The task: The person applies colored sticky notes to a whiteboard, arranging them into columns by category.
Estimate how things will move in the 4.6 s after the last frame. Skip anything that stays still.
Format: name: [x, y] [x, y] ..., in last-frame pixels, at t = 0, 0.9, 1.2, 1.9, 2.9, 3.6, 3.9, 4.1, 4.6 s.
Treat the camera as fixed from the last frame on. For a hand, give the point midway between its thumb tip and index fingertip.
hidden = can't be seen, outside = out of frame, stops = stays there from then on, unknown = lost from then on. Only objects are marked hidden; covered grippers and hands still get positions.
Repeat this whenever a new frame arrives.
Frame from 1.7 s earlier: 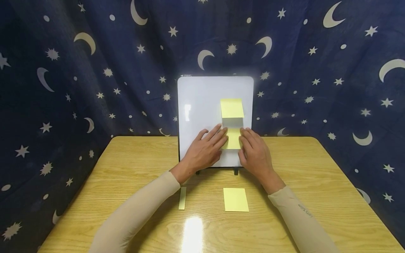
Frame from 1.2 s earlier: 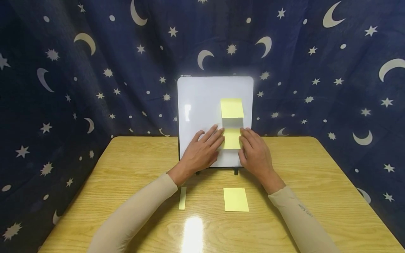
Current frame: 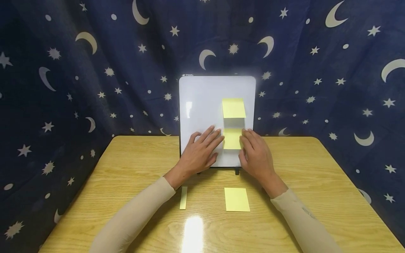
left hand: [221, 144] [208, 153] [203, 157] [194, 168] [184, 185] [181, 197] [181, 201] stops
right hand: [244, 143] [236, 151] [231, 155] [219, 166] [202, 178] [188, 191] [187, 197] [186, 201] [185, 203]

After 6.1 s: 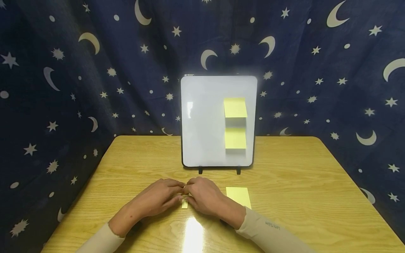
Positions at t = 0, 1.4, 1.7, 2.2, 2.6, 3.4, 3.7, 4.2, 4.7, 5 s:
narrow yellow sticky note: [185, 200] [185, 200] [185, 198] [185, 197] [185, 196] [185, 195] [185, 194] [185, 192] [185, 189] [185, 188]
left hand: [185, 196] [187, 192] [186, 191] [186, 191] [186, 193] [179, 200] [181, 206] [183, 209] stops
right hand: [184, 197] [189, 199] [189, 201] [186, 203] [186, 196] [191, 193] [190, 191] [190, 190] stops

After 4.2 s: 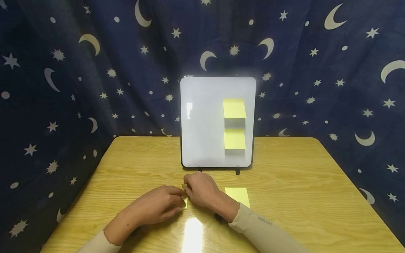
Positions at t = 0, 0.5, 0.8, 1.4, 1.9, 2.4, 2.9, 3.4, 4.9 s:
narrow yellow sticky note: [185, 193] [185, 190] [184, 188] [184, 187] [185, 185] [185, 183] [185, 182] [185, 176] [190, 158]
left hand: [182, 210] [182, 212] [181, 212] [181, 211] [182, 211] [182, 211] [182, 210] [182, 210] [183, 192]
right hand: [189, 190] [190, 189] [190, 187] [188, 185] [189, 183] [189, 182] [190, 181] [189, 175] [196, 162]

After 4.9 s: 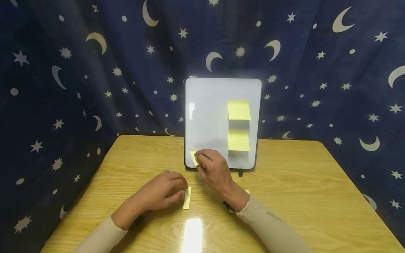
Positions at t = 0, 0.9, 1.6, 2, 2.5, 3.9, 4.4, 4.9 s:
narrow yellow sticky note: [194, 158] [202, 141] [205, 126] [205, 120] [203, 113] [203, 109] stops
left hand: [186, 193] [181, 161] [184, 150] stops
right hand: [200, 163] [208, 145] [210, 129] [209, 122] [207, 114] [209, 110] stops

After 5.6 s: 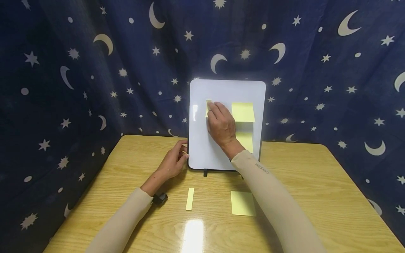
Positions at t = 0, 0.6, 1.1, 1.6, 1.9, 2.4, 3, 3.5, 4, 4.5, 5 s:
left hand: [189, 148] [190, 149] [189, 149] [191, 149] [190, 148] [186, 136] [195, 122] [202, 113] [210, 106] [212, 108] [214, 113]

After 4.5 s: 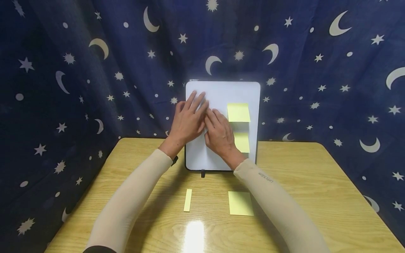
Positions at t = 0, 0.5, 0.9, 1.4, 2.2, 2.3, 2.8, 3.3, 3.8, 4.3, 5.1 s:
right hand: [208, 121] [209, 123] [209, 123] [208, 123] [208, 123] [208, 123] [208, 122] [207, 124] [205, 131] [202, 144] [200, 160]

